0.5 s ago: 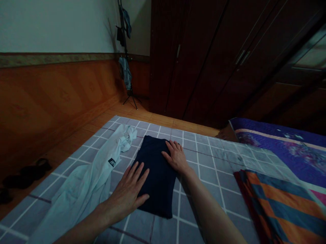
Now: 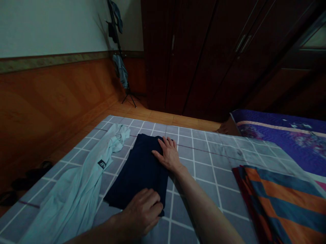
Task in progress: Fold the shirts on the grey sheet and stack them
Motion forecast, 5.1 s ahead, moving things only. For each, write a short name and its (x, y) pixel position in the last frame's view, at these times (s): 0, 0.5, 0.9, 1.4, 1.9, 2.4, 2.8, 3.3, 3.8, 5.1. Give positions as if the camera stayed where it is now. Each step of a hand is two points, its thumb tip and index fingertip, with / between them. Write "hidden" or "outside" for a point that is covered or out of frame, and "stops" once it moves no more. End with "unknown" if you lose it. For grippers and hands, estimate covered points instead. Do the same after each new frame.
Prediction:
left hand: (158, 217)/(162, 210) (160, 220)/(164, 219) (143, 143)/(145, 144) (139, 132)/(139, 135) (139, 134)/(139, 134) (154, 146)/(152, 136) (151, 146)/(149, 135) (153, 148)/(153, 137) (153, 149)/(153, 138) unknown
right hand: (153, 150)/(158, 139) (152, 151)/(157, 139) (152, 152)/(158, 140) (153, 151)/(158, 140) (141, 164)/(150, 144) (140, 167)/(149, 147) (145, 175)/(151, 151) (158, 215)/(150, 207) (166, 223)/(160, 216) (121, 239)/(134, 190)

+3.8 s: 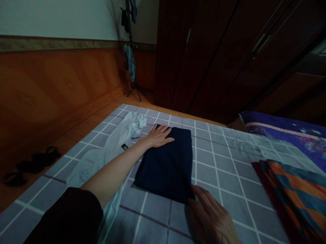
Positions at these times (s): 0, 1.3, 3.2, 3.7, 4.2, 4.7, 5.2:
navy blue folded shirt: (168, 163) (167, 161) (183, 162) (213, 166) hidden outside outside
right hand: (198, 207)/(189, 201) (156, 217)/(161, 174) (188, 176)/(189, 175) (203, 186)/(198, 165) unknown

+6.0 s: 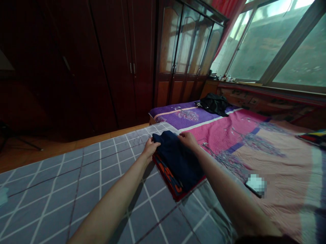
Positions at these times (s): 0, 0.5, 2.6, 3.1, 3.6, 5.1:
navy blue folded shirt: (179, 160) (177, 159) (143, 153) stops
pale grey T-shirt with black logo: (3, 197) (3, 197) (3, 197) hidden outside (3, 235)
left hand: (161, 144)/(159, 137) (159, 143)/(155, 132) outside outside (53, 235)/(49, 235) outside
right hand: (178, 137)/(178, 138) (182, 134)/(184, 133) (143, 178)/(140, 158) (87, 203)/(83, 190) (91, 190)/(90, 197) (115, 153)/(117, 156)

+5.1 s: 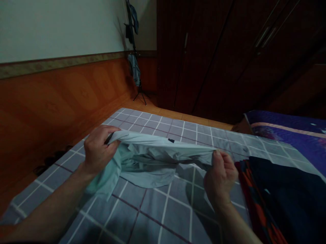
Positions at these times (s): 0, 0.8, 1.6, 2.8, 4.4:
pale grey T-shirt with black logo: (148, 159) (138, 164) (136, 168) hidden (168, 185)
left hand: (120, 136)/(121, 133) (125, 153)/(133, 149) (131, 154)/(132, 147) unknown
right hand: (215, 151)/(211, 154) (172, 170)/(171, 153) (169, 161)/(162, 146) unknown

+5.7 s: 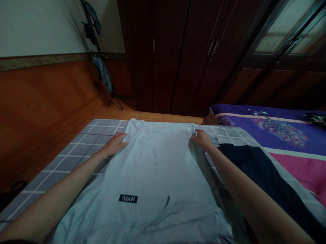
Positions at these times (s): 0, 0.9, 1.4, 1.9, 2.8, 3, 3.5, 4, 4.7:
pale grey T-shirt with black logo: (155, 180) (157, 192) (159, 193) (154, 190) (153, 190) (153, 187) (151, 181) (151, 178) (151, 175)
left hand: (128, 142)/(128, 134) (40, 243)/(68, 217) (83, 213)/(82, 204) outside/(110, 239) outside outside (176, 196)/(181, 188) (197, 189)/(193, 190) (198, 195)/(202, 184)
right hand: (193, 137)/(195, 131) outside outside outside outside/(254, 233) (257, 234)/(247, 217) outside outside outside

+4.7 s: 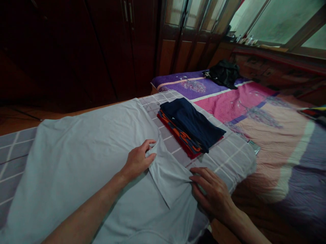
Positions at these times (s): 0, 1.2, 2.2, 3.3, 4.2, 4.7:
pale grey T-shirt with black logo: (97, 168) (99, 173) (98, 172) (93, 178) (93, 178) (87, 175)
left hand: (154, 153)/(155, 142) (174, 201)/(172, 187) (162, 183)/(165, 185) (163, 168)/(160, 145) outside outside
right hand: (196, 183)/(189, 181) (195, 175)/(194, 179) (199, 179)/(192, 178) (166, 179)/(161, 157) outside/(67, 235) outside

